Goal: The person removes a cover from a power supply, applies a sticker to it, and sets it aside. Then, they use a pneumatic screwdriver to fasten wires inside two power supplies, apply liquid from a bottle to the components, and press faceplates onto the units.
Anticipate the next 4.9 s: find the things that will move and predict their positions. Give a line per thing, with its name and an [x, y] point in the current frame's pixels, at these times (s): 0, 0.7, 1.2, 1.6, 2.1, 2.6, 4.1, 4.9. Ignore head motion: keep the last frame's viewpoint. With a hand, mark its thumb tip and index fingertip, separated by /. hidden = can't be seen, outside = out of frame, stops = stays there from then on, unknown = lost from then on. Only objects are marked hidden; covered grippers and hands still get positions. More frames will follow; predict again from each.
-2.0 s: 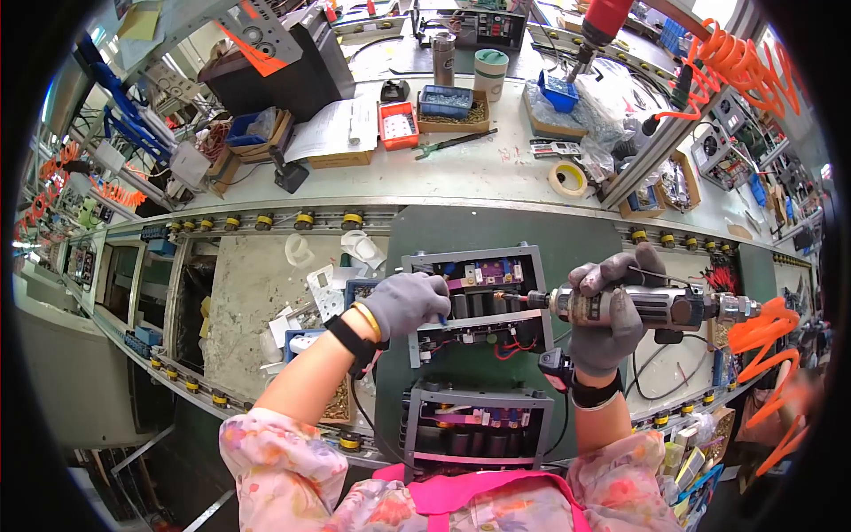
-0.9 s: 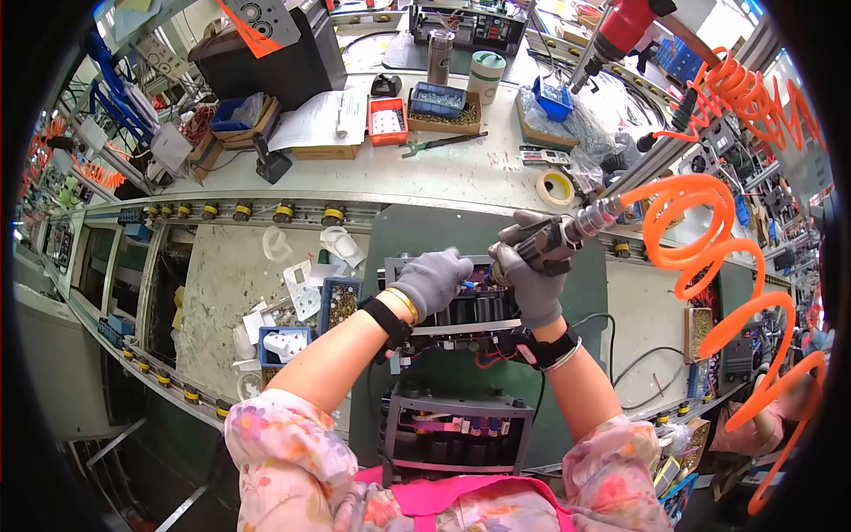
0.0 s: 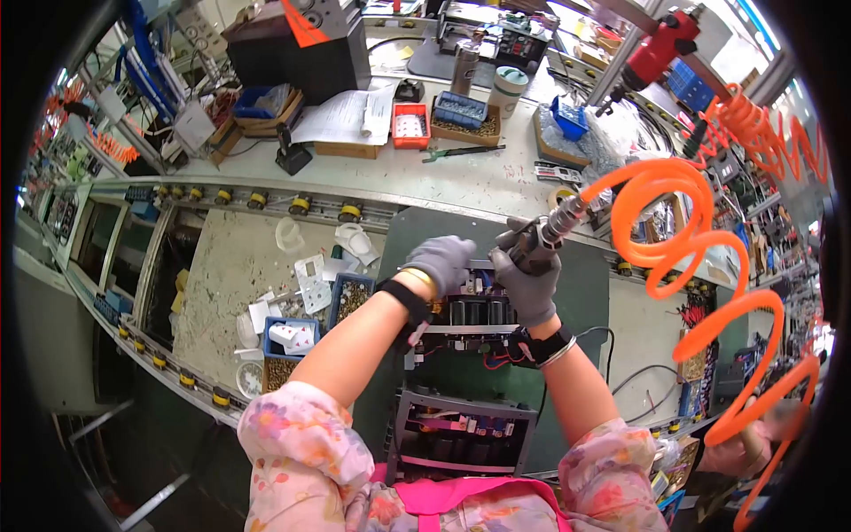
pneumatic screwdriver: [539, 239] [675, 341] [636, 502] [599, 494] [598, 480] [587, 475] [588, 463] hidden
red squeeze bottle: hidden hidden hidden outside hidden hidden outside [686, 471]
left hand: [459, 270]/[461, 258] [450, 272]/[446, 266] [390, 357]/[391, 323] [378, 476]/[375, 448] [387, 478]/[382, 451] [388, 478]/[385, 446] [398, 464]/[398, 437] [392, 463]/[390, 441]
right hand: [497, 252]/[511, 222] [653, 331]/[683, 291] [630, 490]/[641, 485] [604, 486]/[612, 489] [600, 474]/[603, 477] [589, 466]/[596, 472] outside [705, 497]/[723, 450]

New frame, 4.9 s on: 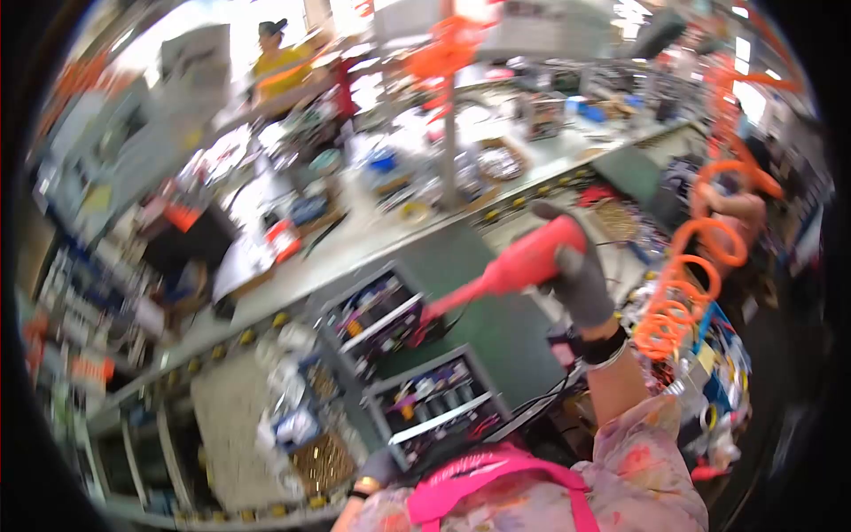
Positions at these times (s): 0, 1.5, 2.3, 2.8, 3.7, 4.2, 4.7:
open power supply with purple circuit board: [376, 321] [378, 320] [377, 321] [366, 298] stops
red squeeze bottle: [525, 262] [437, 275] [446, 294] [412, 287] [392, 291] [362, 301] [364, 306]
left hand: [413, 462]/[403, 449] [371, 380]/[354, 366] [369, 374]/[353, 363] [326, 332]/[332, 338] [334, 340]/[333, 346] [334, 341]/[334, 346] [326, 333]/[330, 338]
right hand: [545, 254]/[535, 223] [431, 273]/[433, 250] [442, 288]/[444, 268] [408, 286]/[411, 256] [384, 292]/[384, 264] [359, 300]/[354, 273] [360, 307]/[355, 278]

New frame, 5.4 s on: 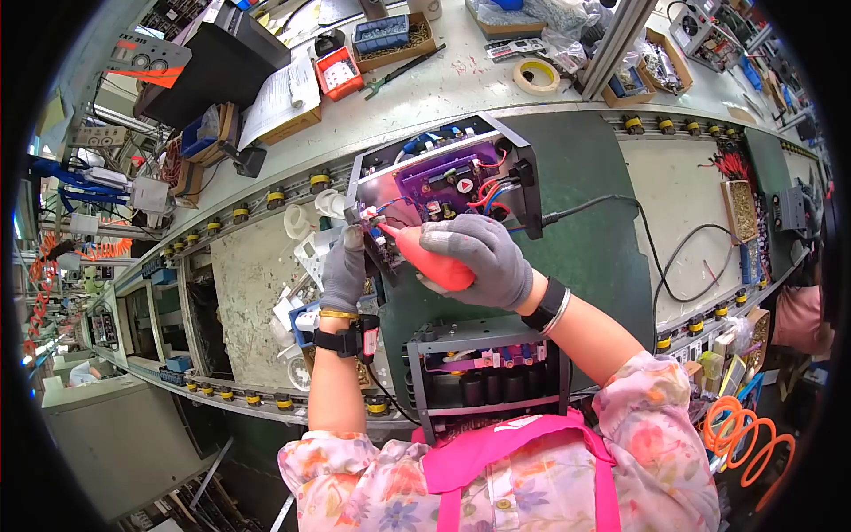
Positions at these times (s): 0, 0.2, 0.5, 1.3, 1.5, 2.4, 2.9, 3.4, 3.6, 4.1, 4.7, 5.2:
open power supply with purple circuit board: [443, 190] [443, 190] [445, 189] [437, 167] [415, 170] stops
open power supply with purple circuit board: [488, 375] [488, 375] [488, 375] [488, 375] [488, 375] [490, 374] [486, 383] [487, 389] [487, 390] [501, 386] stops
red squeeze bottle: [431, 257] [432, 255] [448, 259] [493, 281] [538, 266] [487, 266] [515, 434] [457, 427] [475, 442] [608, 439] [603, 435] [599, 456]
left hand: [350, 225]/[376, 223] [352, 227]/[375, 225] [351, 225]/[378, 221] [340, 214]/[383, 219] [336, 229]/[375, 233] [435, 426]/[429, 415] [440, 433]/[430, 402] [441, 445]/[431, 401] [442, 445]/[430, 403] [430, 438]/[428, 391] stops
right hand: [430, 270]/[428, 240] [430, 268]/[429, 234] [443, 276]/[452, 235] [495, 302]/[499, 275] [528, 284]/[550, 246] [484, 280]/[484, 252] [517, 443]/[535, 433] [466, 434]/[460, 435] [475, 450]/[490, 447] [606, 446]/[641, 432] [597, 440]/[634, 425] [591, 463]/[629, 443]

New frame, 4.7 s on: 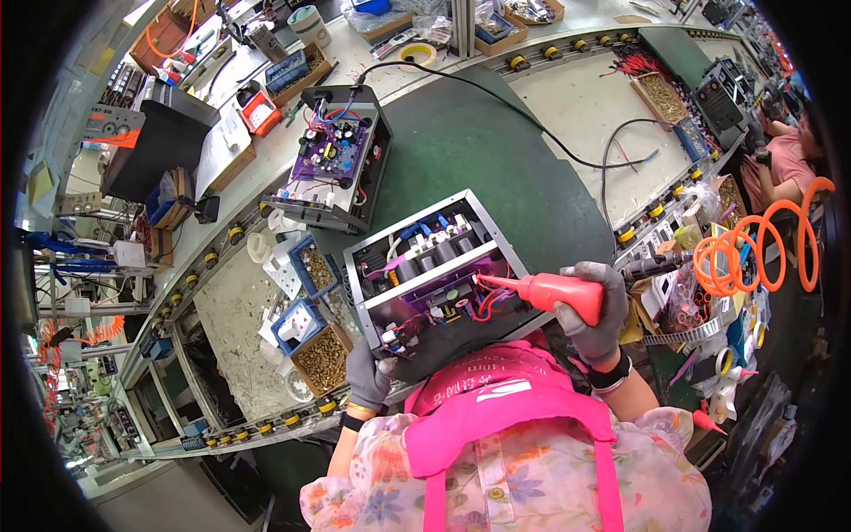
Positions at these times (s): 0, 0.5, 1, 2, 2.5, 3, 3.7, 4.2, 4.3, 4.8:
open power supply with purple circuit board: [435, 275] [429, 277] [419, 276] [408, 272] [405, 263] [435, 253] [447, 255] [448, 263] [449, 265] [432, 246]
red squeeze bottle: [557, 294] [558, 312] [480, 322] [427, 322] [432, 330] [432, 326] [453, 327] [455, 342] [454, 345] [495, 334]
left hand: [394, 361]/[389, 331] [390, 359]/[387, 329] [390, 359]/[385, 326] [388, 360]/[384, 327] [360, 322]/[373, 301] [360, 321]/[370, 300] [359, 318]/[371, 300] [357, 319]/[370, 301] [357, 319]/[370, 301] [325, 279]/[357, 275]
right hand: [557, 305]/[583, 270] [556, 324]/[582, 284] [477, 331]/[485, 297] [427, 334]/[423, 293] [439, 345]/[436, 326] [443, 342]/[432, 322] [450, 346]/[450, 314] [454, 357]/[453, 330] [456, 359]/[451, 334] [493, 352]/[506, 332]

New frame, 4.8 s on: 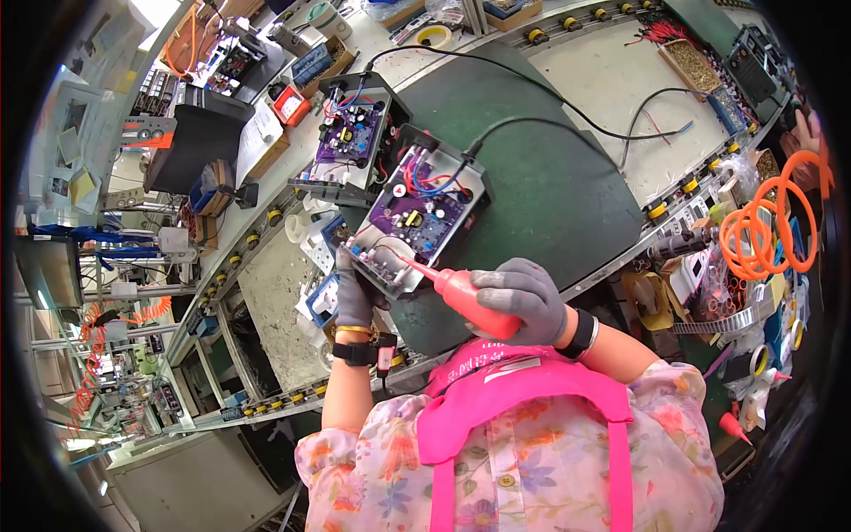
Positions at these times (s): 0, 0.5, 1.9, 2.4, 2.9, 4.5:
red squeeze bottle: [475, 301] [481, 305] [423, 270] [414, 267] [424, 262] [707, 349]
left hand: [337, 250]/[372, 247] [335, 252]/[373, 247] [336, 253]/[373, 246] [337, 253]/[372, 243] [338, 250]/[374, 241] [306, 225]/[328, 226]
right hand: [478, 321]/[480, 297] [485, 318]/[482, 297] [423, 284]/[420, 251] [414, 281]/[406, 248] [423, 272]/[424, 239] [723, 349]/[728, 351]

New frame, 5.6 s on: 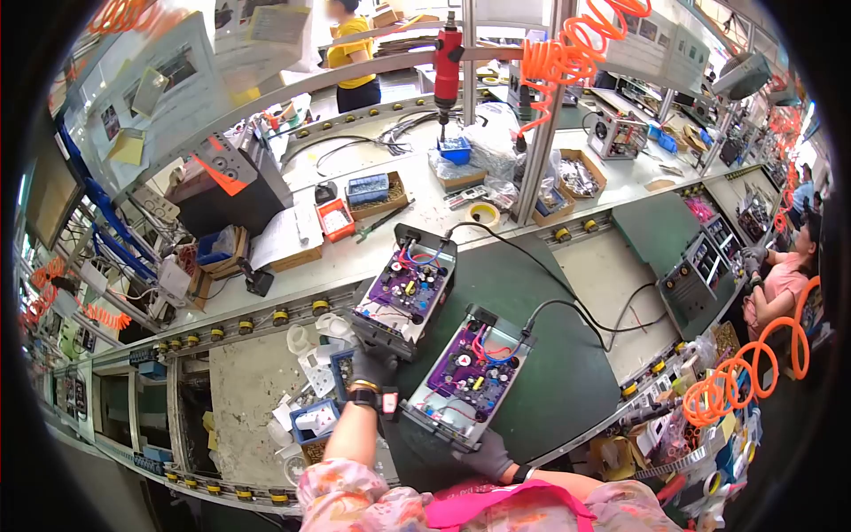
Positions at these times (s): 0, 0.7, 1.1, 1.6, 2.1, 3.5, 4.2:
open power supply with purple circuit board: [406, 290] [441, 376] [454, 393] [453, 404] [450, 409] [446, 414] [468, 421]
open power supply with purple circuit board: [469, 376] [502, 348] [507, 351] [509, 351] [511, 357] [529, 363] [544, 366]
left hand: [355, 337]/[386, 339] [404, 438]/[433, 434] [438, 455]/[453, 453] [457, 442]/[467, 440] [467, 442]/[474, 441] [455, 443]/[457, 443] [445, 443]/[445, 441]
right hand: [456, 452]/[462, 429] [536, 405]/[546, 383] [554, 407]/[559, 401] [548, 402]/[554, 402] [545, 411]/[556, 412] [544, 415]/[559, 404] [570, 458]/[578, 447]

